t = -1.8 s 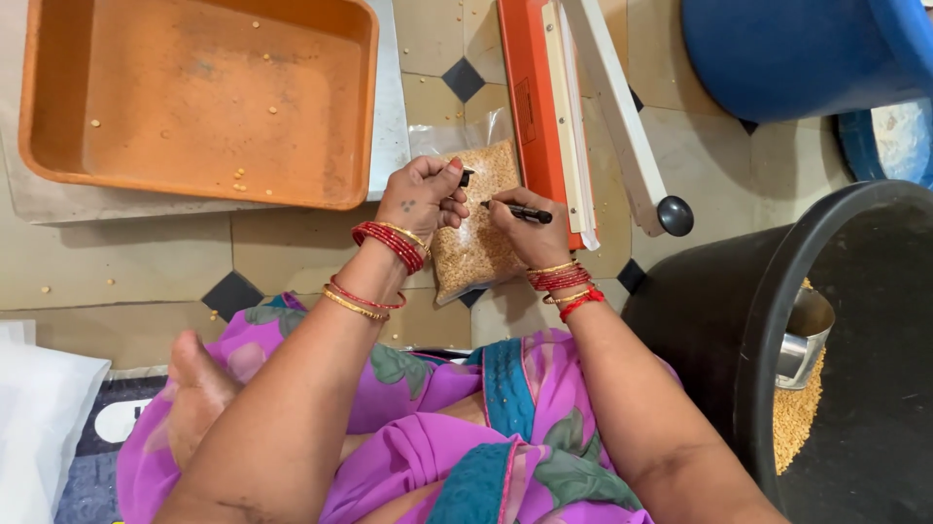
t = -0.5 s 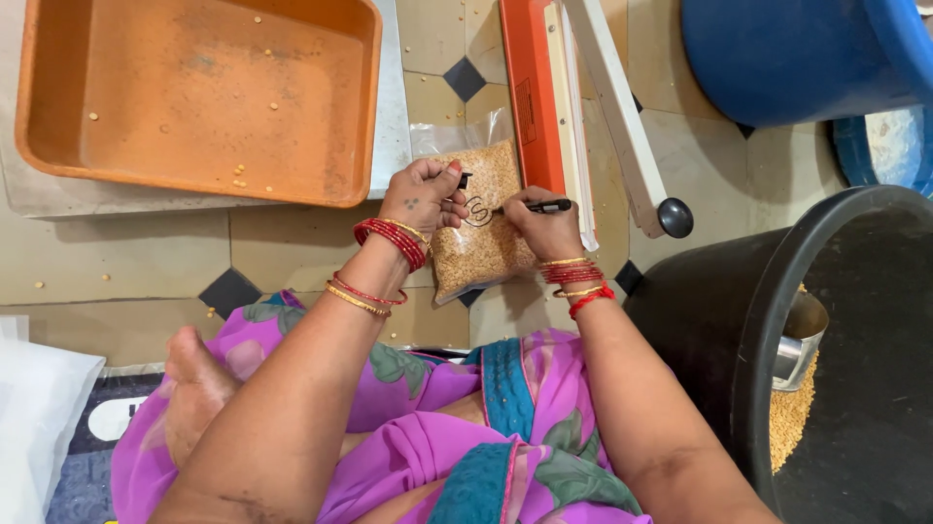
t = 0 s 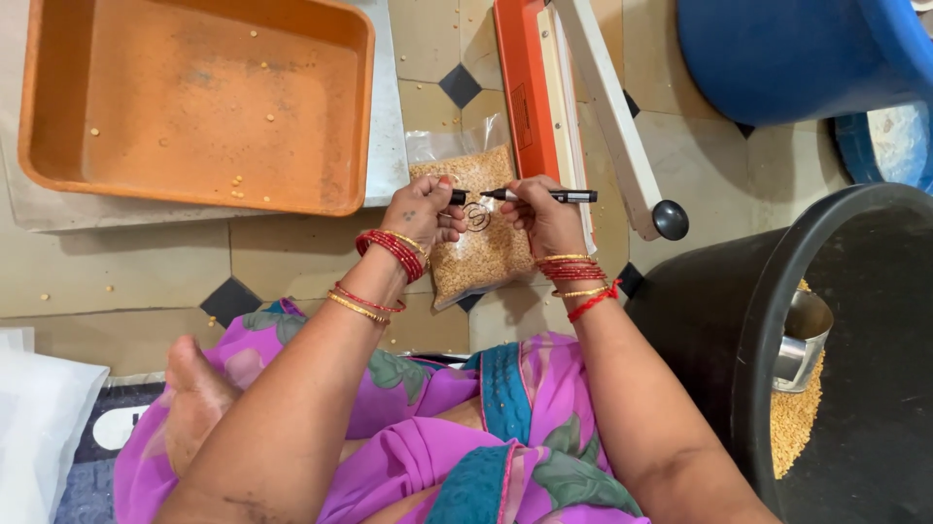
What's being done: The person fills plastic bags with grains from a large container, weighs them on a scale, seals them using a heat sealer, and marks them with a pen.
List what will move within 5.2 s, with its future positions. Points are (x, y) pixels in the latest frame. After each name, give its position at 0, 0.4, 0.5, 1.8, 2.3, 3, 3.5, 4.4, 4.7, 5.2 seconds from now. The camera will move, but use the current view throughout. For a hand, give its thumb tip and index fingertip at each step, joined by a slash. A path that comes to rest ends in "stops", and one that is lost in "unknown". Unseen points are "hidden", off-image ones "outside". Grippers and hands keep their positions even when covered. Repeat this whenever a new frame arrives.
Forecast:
sealed clear bag of yellow grains: (472, 223) (472, 223) (472, 223) (468, 224) (538, 258) hidden hidden hidden hidden hidden
clear plastic bag for grains: hidden hidden hidden hidden hidden hidden hidden (28, 355) (353, 368) (513, 405)
black marker pen: (541, 195) (528, 205) (526, 204) (426, 292) stops
black marker cap: (456, 196) (472, 204) (472, 203) (415, 286) stops
left hand: (448, 178)/(454, 194) (450, 191)/(458, 200) (453, 191)/(462, 200) (448, 270)/(434, 252) (494, 326)/(507, 311) outside (30, 446)/outside (200, 378)/(207, 316) (490, 452)/(479, 417) (477, 465)/(437, 463)
right hand: (522, 184)/(513, 189) (504, 194)/(495, 199) (500, 195)/(491, 200) (494, 216)/(484, 225) (569, 247)/(542, 199) (510, 244)/(499, 252) (489, 230)/(482, 235) (437, 325)/(412, 301) (470, 309)/(453, 282) (576, 360)/(587, 320)

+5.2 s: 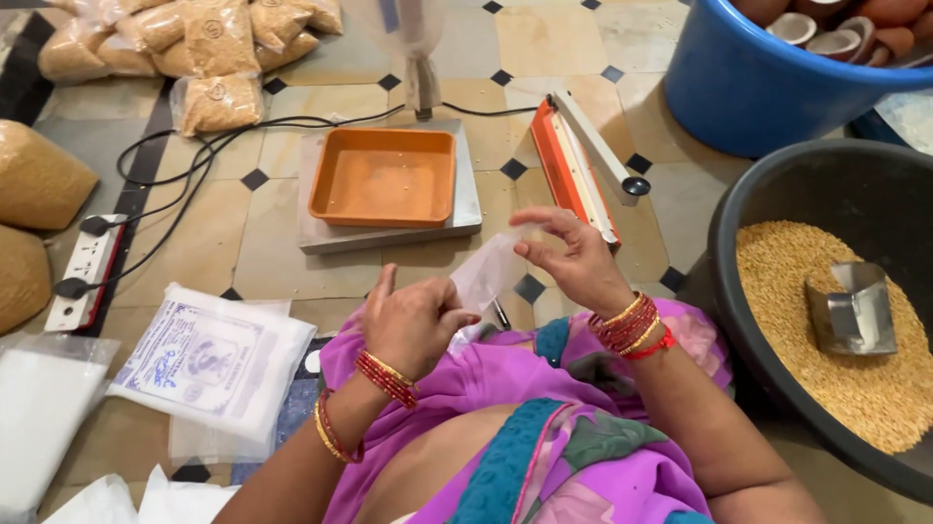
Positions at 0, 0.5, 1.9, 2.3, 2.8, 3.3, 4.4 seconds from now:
clear plastic bag for grains: (488, 277) (495, 277) (444, 251) (668, 147) (716, 216) (768, 255) (769, 270)
steel scoop with handle: (851, 310) (851, 310) (714, 332) (810, 257) (889, 248) outside (922, 246)
left hand: (474, 313)/(453, 314) (483, 287)/(474, 289) (441, 317)/(456, 276) (678, 214)/(695, 169) (742, 269)/(763, 238) (746, 263)/(757, 208) (740, 282)/(773, 222)
right hand: (523, 251)/(517, 223) (559, 297)/(552, 249) (713, 322)/(719, 326) (862, 266)/(863, 272) (896, 265)/(908, 267) (879, 253)/(876, 261) (851, 280)/(875, 283)

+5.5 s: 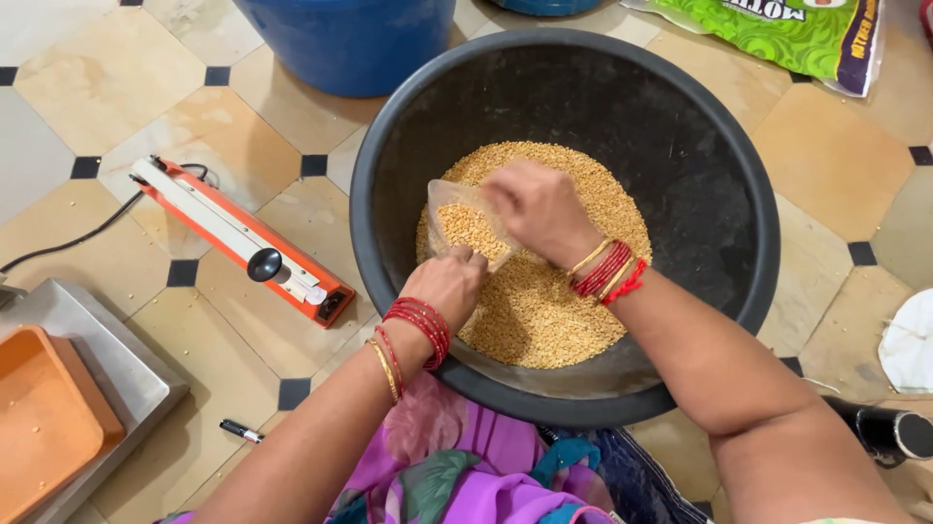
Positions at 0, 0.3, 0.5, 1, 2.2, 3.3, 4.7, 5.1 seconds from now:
clear plastic bag for grains: (471, 229) (458, 238) (497, 244) (501, 217) (67, 340) (151, 332) (58, 353) (283, 374)
left hand: (476, 274)/(476, 271) (462, 285)/(471, 270) (465, 276)/(467, 271) (523, 220)/(507, 222) (18, 392)/outside (315, 368)/(309, 369) (1, 364)/outside (203, 367)/(168, 390)
right hand: (490, 191)/(488, 189) (472, 265)/(444, 249) (505, 255)/(507, 264) (537, 320)/(507, 320) (567, 279)/(578, 284) (594, 166)/(603, 192) (288, 342)/(307, 342) (288, 296)/(266, 305)

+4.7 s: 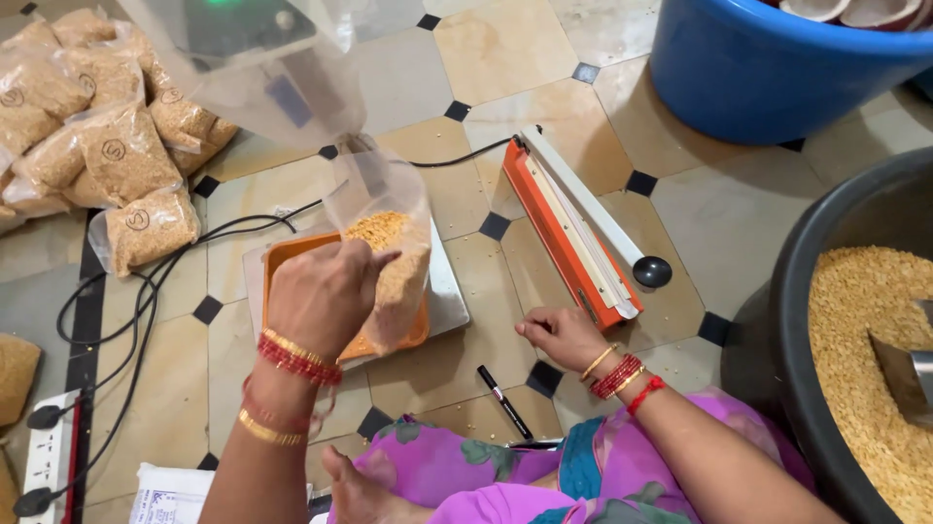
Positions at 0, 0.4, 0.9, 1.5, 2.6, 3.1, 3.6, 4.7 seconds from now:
clear plastic bag for grains: (386, 255) (535, 359) (532, 316) (531, 321) (539, 290) (552, 280) (543, 276) (543, 276)
left hand: (394, 253)/(351, 277) (539, 331)/(496, 334) (511, 320)/(502, 306) (480, 295)/(487, 304) (564, 380)/(567, 347) (540, 365)/(552, 329) (538, 370)/(549, 325) (496, 375)/(513, 368)
right hand: (521, 327)/(530, 334) (584, 294)/(552, 292) (578, 305)/(576, 304) (585, 293)/(588, 304) (577, 273)/(595, 267) (609, 244)/(603, 255) (659, 238)/(663, 246) (620, 231)/(633, 243)

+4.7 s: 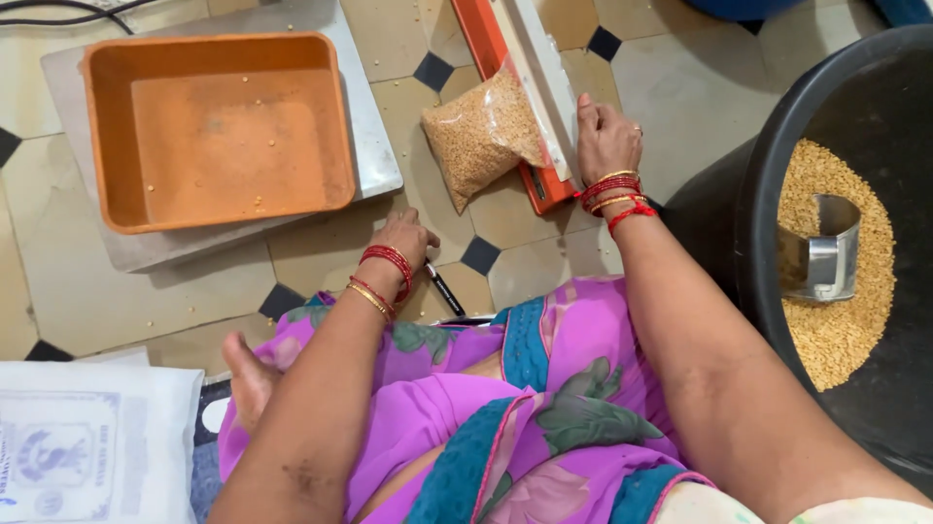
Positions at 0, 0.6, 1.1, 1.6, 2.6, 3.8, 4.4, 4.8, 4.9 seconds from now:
black marker pen: (442, 287) (451, 290) (495, 208) (454, 169) (391, 171) (400, 157) (401, 145) (395, 152) (406, 141)
black marker cap: hidden hidden (471, 220) hidden hidden (430, 167) (441, 173) (431, 179) (432, 172)
heat sealer's white lever with black knob: (551, 65) (542, 57) (553, 41) (557, 48) stops
left hand: (420, 252)/(438, 245) (421, 267)/(428, 265) (482, 233)/(478, 229) (474, 193)/(480, 191) (428, 157)/(433, 167) (427, 154)/(442, 167) (436, 163)/(446, 174) (448, 165)/(456, 176) (446, 164)/(451, 169)
right hand: (584, 97)/(589, 117) (586, 101)/(592, 130) (605, 105)/(608, 108) (487, 164)/(477, 182) (472, 166)/(472, 153) (481, 149)/(484, 138) (482, 152)/(484, 158) (461, 171)/(461, 173) (467, 182)/(464, 174)

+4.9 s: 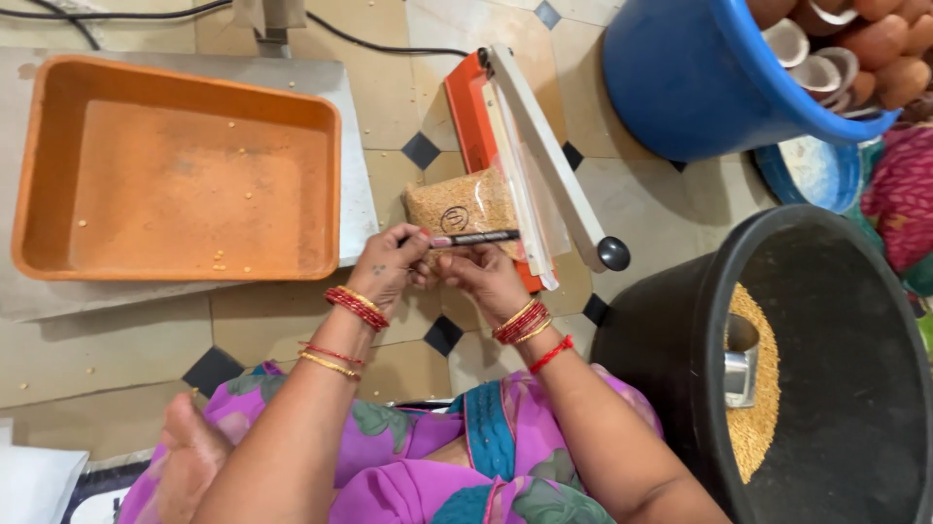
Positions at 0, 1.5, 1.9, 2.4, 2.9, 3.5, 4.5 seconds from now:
clear plastic bag for grains: (466, 214) (471, 227) (476, 317) (456, 315) stops
black marker pen: (471, 239) (456, 213) (456, 207) (529, 267) (498, 304) (509, 297) (522, 280)
black marker cap: (417, 243) (406, 225) (406, 226) hidden hidden hidden (443, 259)
left hand: (427, 235)/(430, 241) (412, 215)/(415, 224) (407, 213)/(410, 223) (421, 225)/(417, 238) (428, 230)/(424, 240) (428, 230)/(424, 240) (440, 242)/(445, 258)
right hand: (449, 259)/(442, 249) (530, 238)/(527, 254) (474, 258)/(461, 254) (515, 258)/(502, 264) (480, 304)/(482, 302) (492, 295)/(491, 297) (508, 270)/(499, 275)

